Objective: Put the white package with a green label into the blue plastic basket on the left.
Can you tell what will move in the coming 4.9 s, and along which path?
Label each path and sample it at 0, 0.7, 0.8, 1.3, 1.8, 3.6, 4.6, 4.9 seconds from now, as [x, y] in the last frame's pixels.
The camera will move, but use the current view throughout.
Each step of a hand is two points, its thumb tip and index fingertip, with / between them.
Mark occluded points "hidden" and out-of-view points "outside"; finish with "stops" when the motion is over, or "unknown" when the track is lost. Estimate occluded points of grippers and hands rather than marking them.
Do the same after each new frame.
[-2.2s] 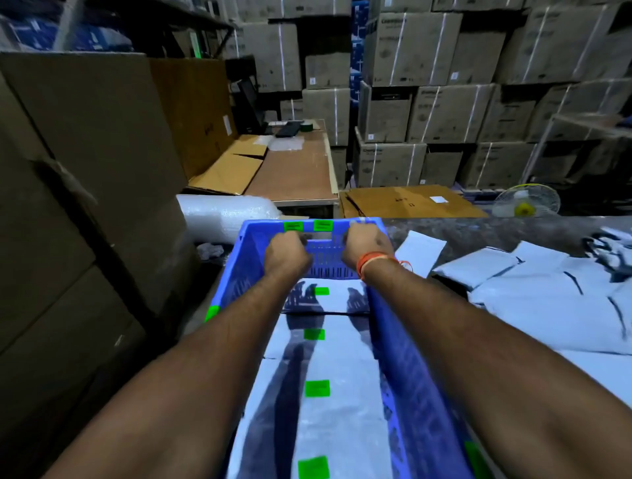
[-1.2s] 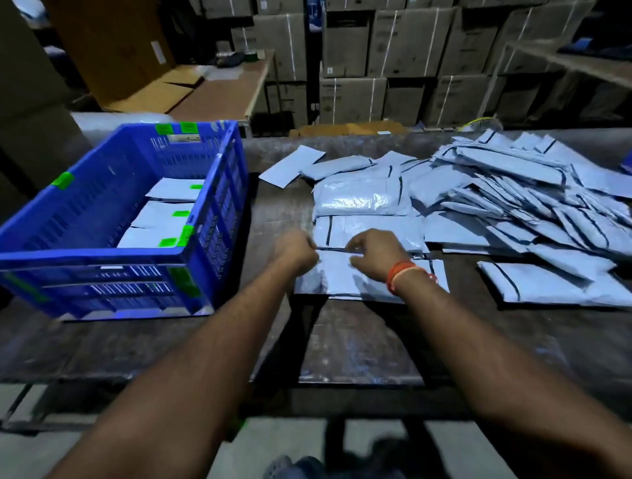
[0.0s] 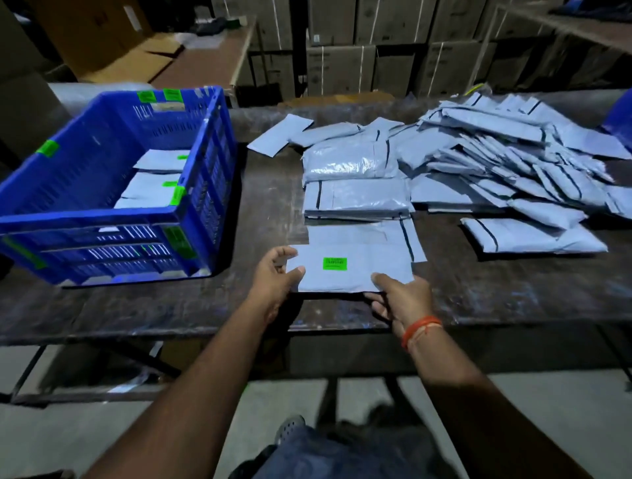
white package with green label: [350, 268] [348, 285] [346, 286] [347, 285] [316, 238] [164, 178] [154, 176] [154, 176]
left hand: [302, 272]/[297, 258] [334, 295]/[330, 270] [325, 296]/[322, 270] [313, 289]/[312, 270] [269, 224]/[277, 213] [137, 172]/[140, 172] [298, 158]/[308, 153] [315, 233]/[315, 235]
right hand: [374, 278]/[378, 275] [345, 295]/[345, 268] [355, 295]/[355, 270] [389, 295]/[382, 279] [358, 251]/[355, 233] [194, 156]/[201, 155] [333, 180]/[323, 178] [343, 237]/[337, 231]

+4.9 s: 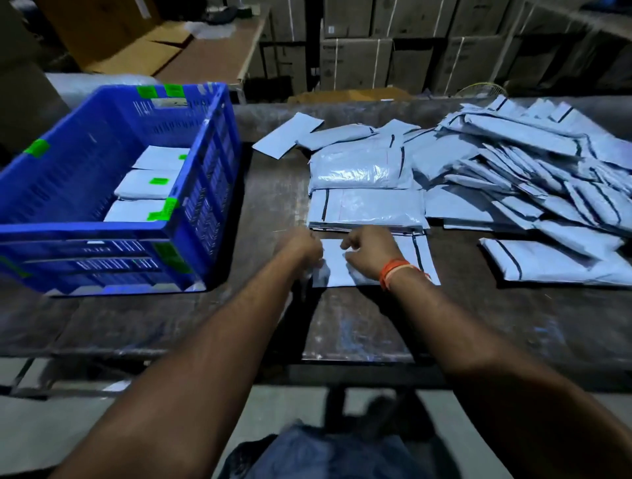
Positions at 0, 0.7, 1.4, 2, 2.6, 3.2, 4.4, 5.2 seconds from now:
white package with green label: [373, 262] [366, 222] [381, 277] [382, 272] [380, 275] [345, 211] [136, 206] [131, 209]
left hand: [319, 249]/[319, 251] [307, 214]/[294, 213] [335, 257]/[338, 245] [368, 284]/[365, 257] [326, 276]/[324, 259] [275, 205]/[281, 195] [101, 200]/[105, 188] [125, 156]/[129, 158]
right hand: [349, 257]/[343, 249] [363, 220]/[401, 188] [413, 281]/[456, 281] [388, 283]/[386, 258] [418, 285]/[421, 262] [393, 219]/[392, 206] [172, 197]/[190, 194] [159, 164]/[159, 163]

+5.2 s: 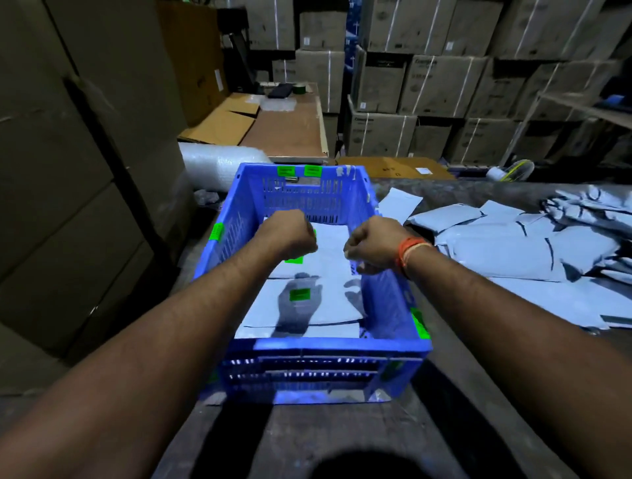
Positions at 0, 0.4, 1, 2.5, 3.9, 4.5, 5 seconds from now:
white package with green label: [543, 299] [543, 299] [526, 299] [523, 308] [492, 383] [475, 378] [461, 377]
left hand: [310, 245]/[307, 245] [448, 228]/[450, 229] [508, 309]/[500, 304] [480, 329]/[487, 327] [541, 411]/[528, 381] [526, 412]/[509, 376] [506, 403]/[516, 395]
right hand: [351, 256]/[349, 255] [471, 243]/[473, 245] [551, 337]/[560, 325] [548, 308]/[533, 294] [574, 421]/[549, 380] [622, 418]/[602, 383] [620, 423]/[592, 398]

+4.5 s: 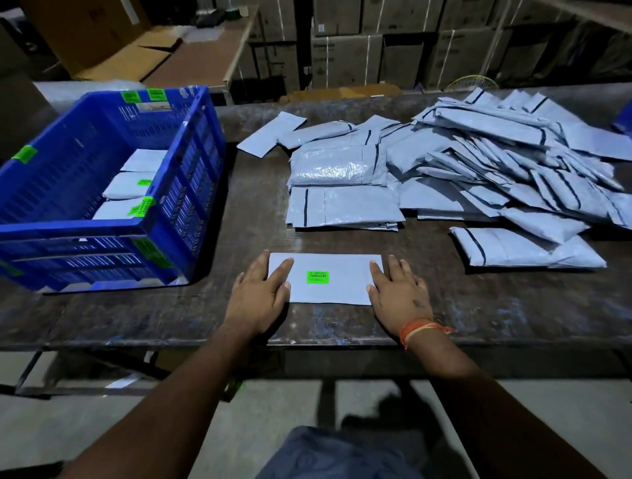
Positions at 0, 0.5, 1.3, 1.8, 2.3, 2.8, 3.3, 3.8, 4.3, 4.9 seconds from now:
white package with green label: [326, 278] [319, 279] [133, 157] [121, 209] [130, 214] [120, 207] stops
left hand: [285, 282]/[287, 259] [278, 279]/[282, 272] [67, 155]/[70, 148] [57, 215]/[81, 217] [75, 229]/[81, 235] [100, 185]/[105, 188] [197, 141]/[205, 139] [296, 205]/[296, 206] [312, 188]/[317, 184] [296, 216]/[294, 203]
right hand: [373, 285]/[375, 261] [373, 289]/[359, 273] [175, 150]/[169, 148] [138, 180]/[144, 179] [157, 226]/[170, 222] [115, 181]/[121, 186] [288, 173]/[285, 179] [339, 213]/[331, 208] [329, 210]/[328, 198] [343, 215]/[361, 205]

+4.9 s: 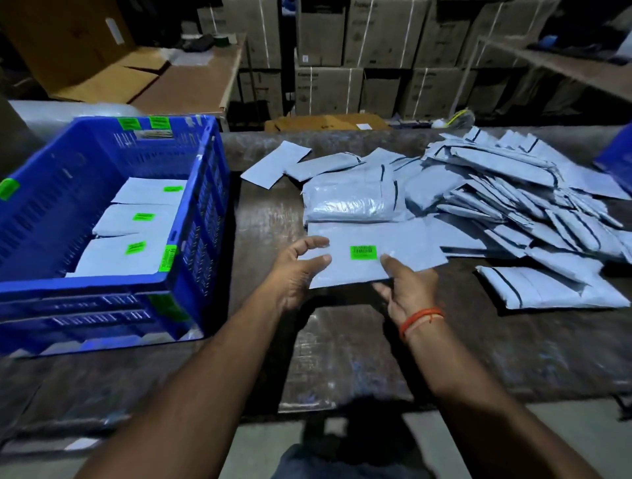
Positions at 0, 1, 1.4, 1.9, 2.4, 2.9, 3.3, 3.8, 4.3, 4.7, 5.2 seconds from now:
white package with green label: [373, 252] [363, 304] [369, 305] [361, 307] [351, 239] [142, 133] [120, 155] [148, 182] [146, 190] stops
left hand: [331, 260]/[329, 246] [349, 310]/[344, 284] [333, 311]/[331, 284] [321, 314]/[320, 295] [292, 234]/[296, 224] [86, 142]/[87, 127] [92, 158]/[100, 149] [123, 183]/[132, 183] [139, 132]/[130, 110] [288, 149]/[281, 117] [347, 260]/[338, 235]
right hand: [380, 259]/[396, 246] [370, 316]/[368, 286] [403, 313]/[405, 286] [401, 315]/[401, 287] [393, 242]/[387, 227] [207, 142]/[199, 128] [171, 147]/[174, 147] [195, 173]/[200, 173] [163, 132]/[170, 109] [305, 185]/[310, 150] [380, 271]/[375, 239]

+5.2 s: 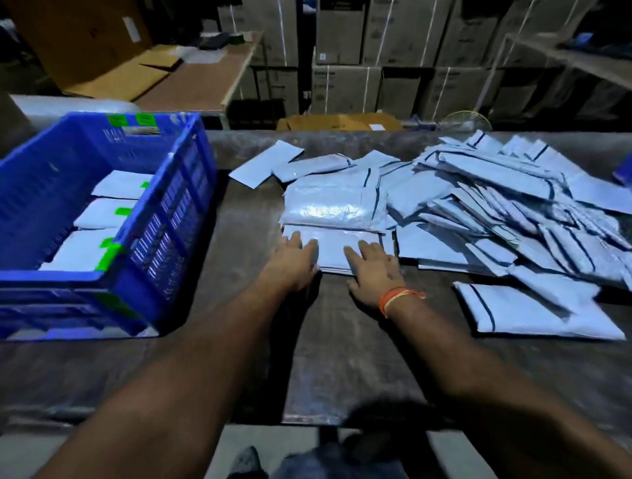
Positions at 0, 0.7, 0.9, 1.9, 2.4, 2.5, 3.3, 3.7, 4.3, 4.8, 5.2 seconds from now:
white package with green label: [336, 247] [335, 289] [332, 312] [325, 345] [333, 342] [333, 343] [330, 344] [319, 288] [119, 167] [97, 179] [128, 208]
left hand: [316, 267]/[311, 241] [282, 311]/[288, 306] [280, 329]/[285, 322] [297, 322]/[296, 297] [307, 351]/[308, 315] [300, 349]/[299, 313] [281, 342]/[291, 327] [265, 285]/[271, 275] [62, 175]/[62, 163] [50, 179]/[66, 175] [84, 208]/[95, 204]
right hand: [350, 280]/[349, 246] [363, 326]/[362, 322] [366, 344]/[362, 338] [347, 326]/[347, 304] [338, 359]/[349, 323] [346, 360]/[359, 322] [377, 358]/[379, 327] [368, 299]/[363, 284] [173, 169]/[164, 158] [130, 164]/[140, 161] [159, 196]/[170, 193]

